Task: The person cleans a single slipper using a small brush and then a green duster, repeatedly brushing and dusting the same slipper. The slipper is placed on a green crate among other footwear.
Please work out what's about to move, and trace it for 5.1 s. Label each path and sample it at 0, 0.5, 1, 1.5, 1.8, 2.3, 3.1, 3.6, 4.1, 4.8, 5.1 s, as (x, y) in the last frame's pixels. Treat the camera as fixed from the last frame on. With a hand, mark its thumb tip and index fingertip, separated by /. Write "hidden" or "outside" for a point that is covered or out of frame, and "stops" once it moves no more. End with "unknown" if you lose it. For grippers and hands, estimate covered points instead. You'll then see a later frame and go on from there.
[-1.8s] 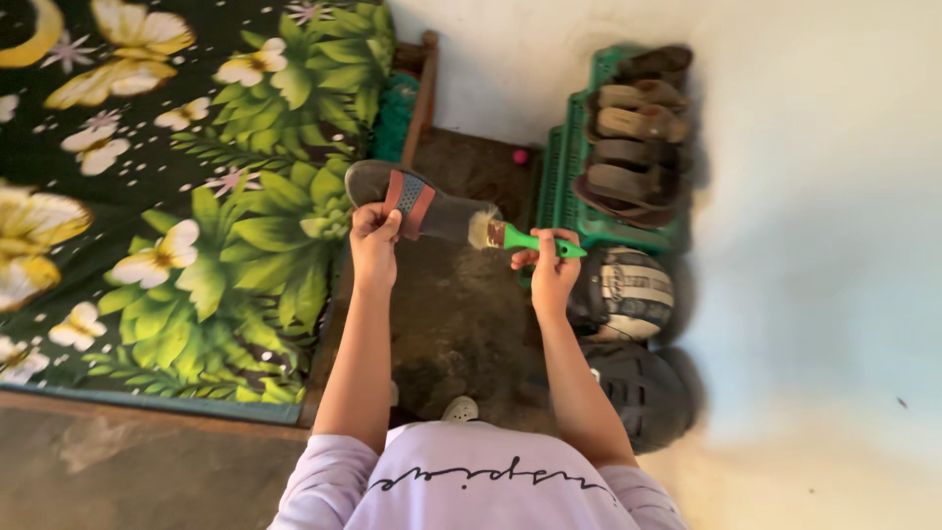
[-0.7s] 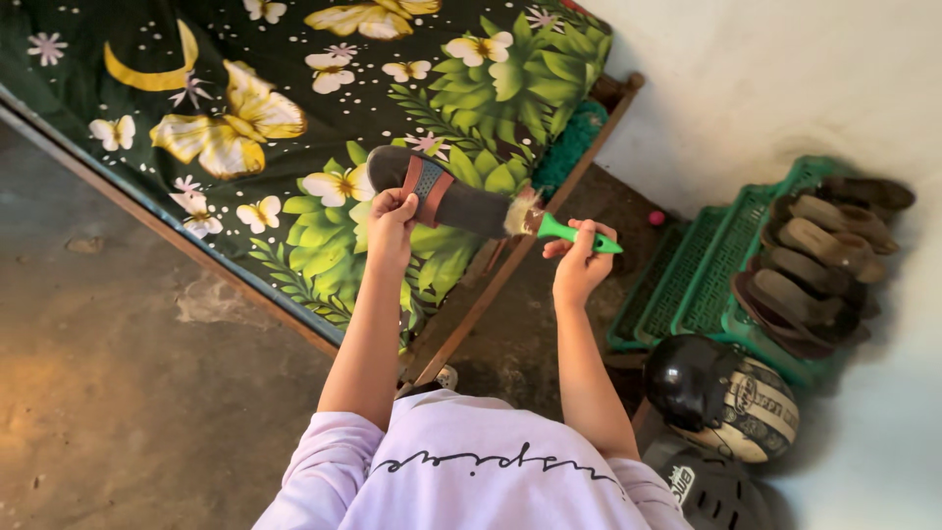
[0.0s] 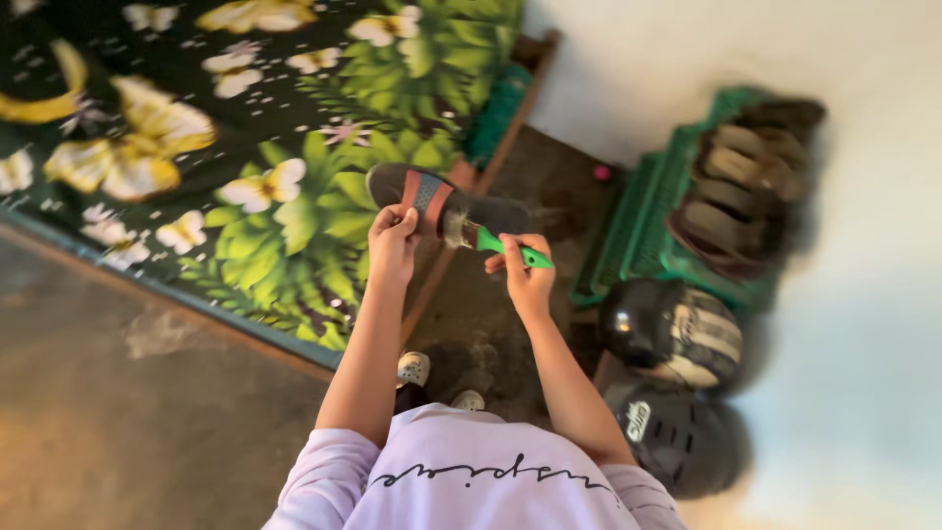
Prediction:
dark slipper with red and blue strap: (447, 205) (516, 233) (556, 245) (546, 239) (545, 236) (545, 226) (584, 264) (536, 227) (557, 236) (562, 261) (570, 273)
small brush with green handle: (496, 243) (662, 309) (677, 330) (684, 317) (693, 332) (696, 338) (587, 297) (682, 327) (650, 308) (669, 310) (628, 300)
left hand: (412, 211)/(409, 212) (475, 227)/(471, 224) (503, 233)/(503, 228) (490, 231)/(492, 225) (493, 230)/(494, 224) (502, 220)/(498, 221) (544, 245)/(538, 248) (508, 221)/(501, 223) (550, 254)/(540, 247) (551, 272)/(545, 263) (557, 281)/(556, 273)
right hand: (508, 243)/(508, 244) (696, 320)/(687, 320) (697, 325)/(692, 330) (729, 333)/(717, 335) (733, 346)/(723, 346) (731, 352)/(722, 354) (592, 305)/(595, 298) (698, 336)/(695, 338) (695, 322)/(685, 318) (702, 328)/(695, 323) (642, 314)/(644, 306)

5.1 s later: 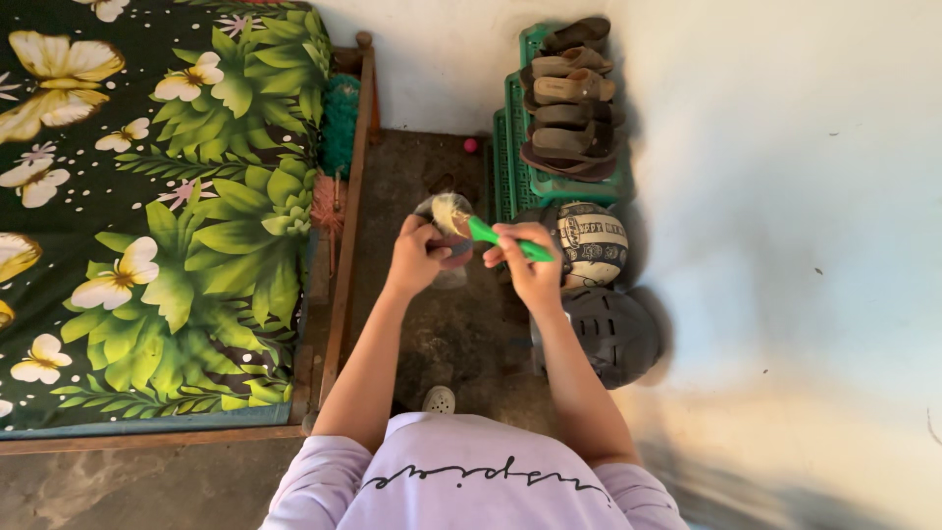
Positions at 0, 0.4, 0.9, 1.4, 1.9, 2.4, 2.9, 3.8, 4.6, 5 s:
dark slipper with red and blue strap: (449, 238) (447, 231) (439, 233) (441, 234) (452, 239) (454, 236) (446, 227) (484, 224) (475, 199) (476, 176)
small brush with green handle: (489, 233) (500, 238) (545, 223) (570, 220) (566, 218) (571, 223) (568, 234) (496, 259) (526, 233) (562, 226)
left hand: (442, 251)/(437, 244) (445, 260)/(445, 252) (443, 269)/(448, 258) (447, 266)/(451, 254) (446, 271)/(460, 260) (448, 270)/(460, 262) (444, 253)/(444, 247) (452, 226)/(442, 224) (442, 200)/(436, 199) (448, 176)/(440, 177)
right hand: (505, 239)/(504, 232) (509, 240)/(511, 235) (586, 215)/(578, 220) (591, 205)/(588, 214) (586, 210)/(586, 215) (597, 217)/(594, 224) (581, 232)/(586, 238) (511, 268)/(515, 264) (551, 235)/(549, 235) (571, 229)/(573, 233)

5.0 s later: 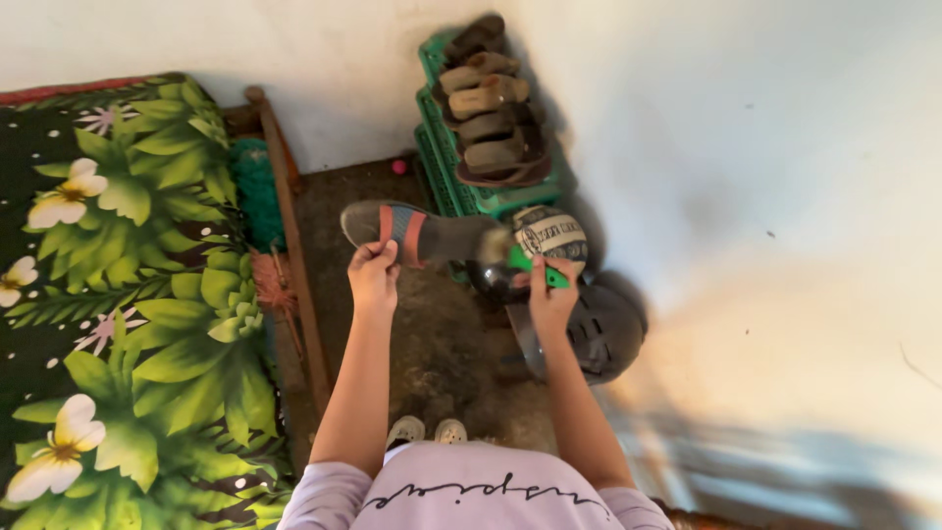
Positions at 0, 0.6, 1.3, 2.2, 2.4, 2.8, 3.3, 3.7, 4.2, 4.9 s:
dark slipper with red and blue strap: (421, 233) (469, 222) (613, 284) (659, 304) (660, 295) (670, 304) (683, 304) (715, 328) (813, 446) outside
small brush with green handle: (525, 261) (565, 275) (757, 417) (873, 398) (847, 393) (751, 437) (855, 403) (819, 442) outside outside
left hand: (393, 243)/(384, 247) (438, 221)/(432, 222) (587, 265)/(582, 263) (638, 286)/(633, 283) (637, 281)/(632, 278) (649, 285)/(645, 282) (662, 285)/(657, 282) (696, 304)/(693, 300) (804, 407)/(798, 403) outside
right hand: (536, 262)/(539, 263) (592, 274)/(591, 280) (775, 455)/(776, 458) (862, 404)/(860, 401) (848, 396)/(850, 397) (763, 417)/(762, 421) (861, 401)/(870, 404) (844, 447)/(841, 448) outside outside

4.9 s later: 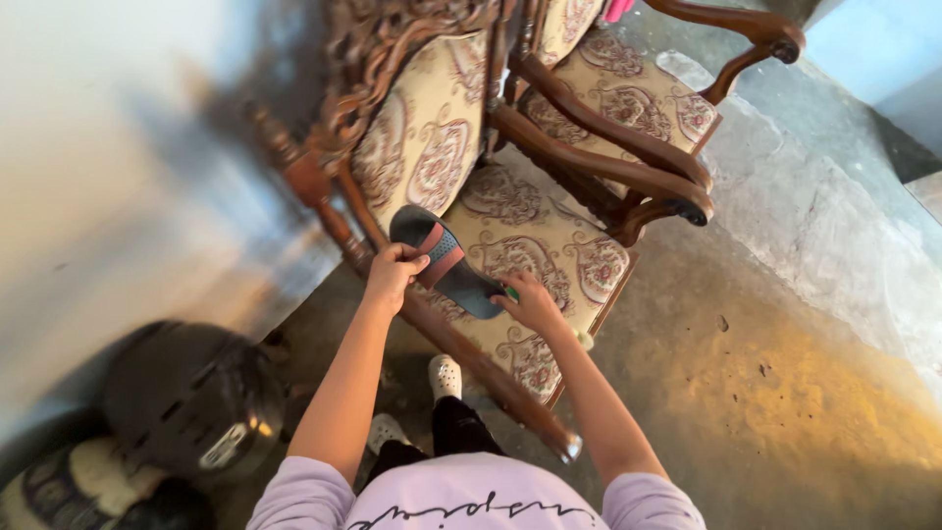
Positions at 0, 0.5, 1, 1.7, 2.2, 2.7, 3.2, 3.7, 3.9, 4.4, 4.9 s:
dark slipper with red and blue strap: (449, 266) (488, 268) (473, 244) (453, 263) (433, 281) (265, 454) outside outside outside outside outside
small brush with green handle: (545, 315) (533, 296) (530, 267) (550, 236) (532, 299) (532, 299) (532, 299) hidden hidden hidden hidden
left hand: (427, 258)/(420, 257) (454, 230)/(432, 214) (463, 245)/(441, 220) (443, 273)/(417, 262) (414, 294)/(387, 280) (245, 480)/(196, 468) outside outside outside outside outside
right hand: (494, 300)/(499, 279) (513, 294)/(518, 293) (509, 267)/(510, 258) (542, 286)/(525, 256) (497, 251)/(496, 249) (334, 445)/(331, 426) outside outside outside outside outside

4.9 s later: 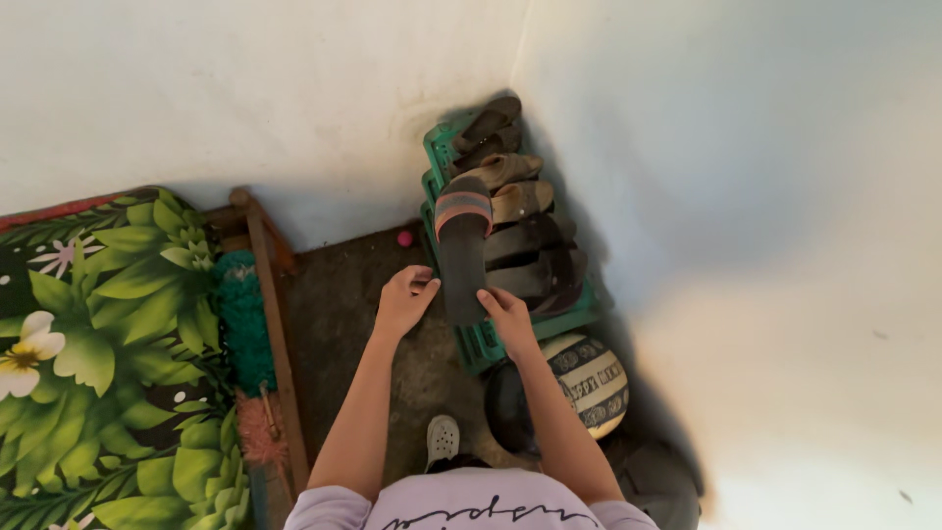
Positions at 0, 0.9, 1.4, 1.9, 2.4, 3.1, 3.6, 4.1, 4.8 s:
dark slipper with red and blue strap: (464, 252) (421, 186) (402, 148) (415, 142) (441, 128) (493, 113) (497, 108) (492, 103) (487, 101)
left hand: (434, 282)/(427, 273) (393, 208)/(388, 201) (363, 164)/(361, 161) (365, 158)/(361, 156) (389, 137)/(385, 136) (421, 131)/(417, 132) (402, 146)/(396, 147) (393, 152)/(387, 154) (386, 166)/(380, 166)
right hand: (482, 292)/(477, 291) (440, 217)/(438, 221) (412, 179)/(410, 186) (423, 168)/(419, 176) (450, 148)/(446, 157) (487, 132)/(486, 145) (483, 128)/(482, 139) (470, 129)/(472, 138) (474, 126)/(470, 134)

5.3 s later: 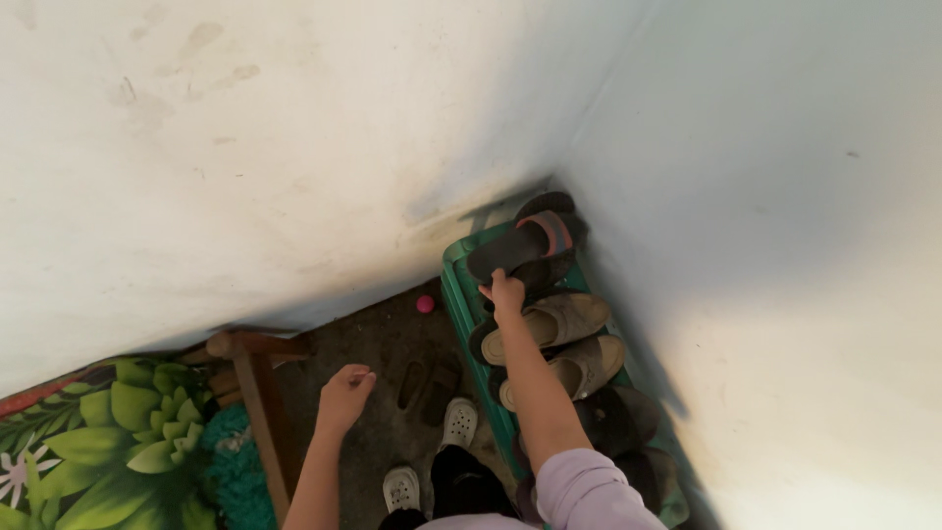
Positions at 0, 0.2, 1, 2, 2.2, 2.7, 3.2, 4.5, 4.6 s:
dark brown slipper: (440, 389) (440, 389) (440, 389) (440, 389) (440, 389) (440, 389) (440, 389) (483, 431) (478, 433)
left hand: (371, 375)/(364, 368) (372, 377)/(365, 371) (367, 394)/(362, 389) (306, 523)/(303, 513) outside/(315, 524) outside (417, 508)/(414, 504) (428, 507)/(425, 504) (426, 507)/(422, 503)
right hand: (497, 271)/(499, 290) (490, 273)/(521, 279) (463, 296)/(475, 287) (433, 426)/(435, 424) (435, 444)/(435, 448) (461, 468)/(460, 472) (471, 460)/(471, 465) (489, 439)/(485, 441) (483, 445)/(480, 449)

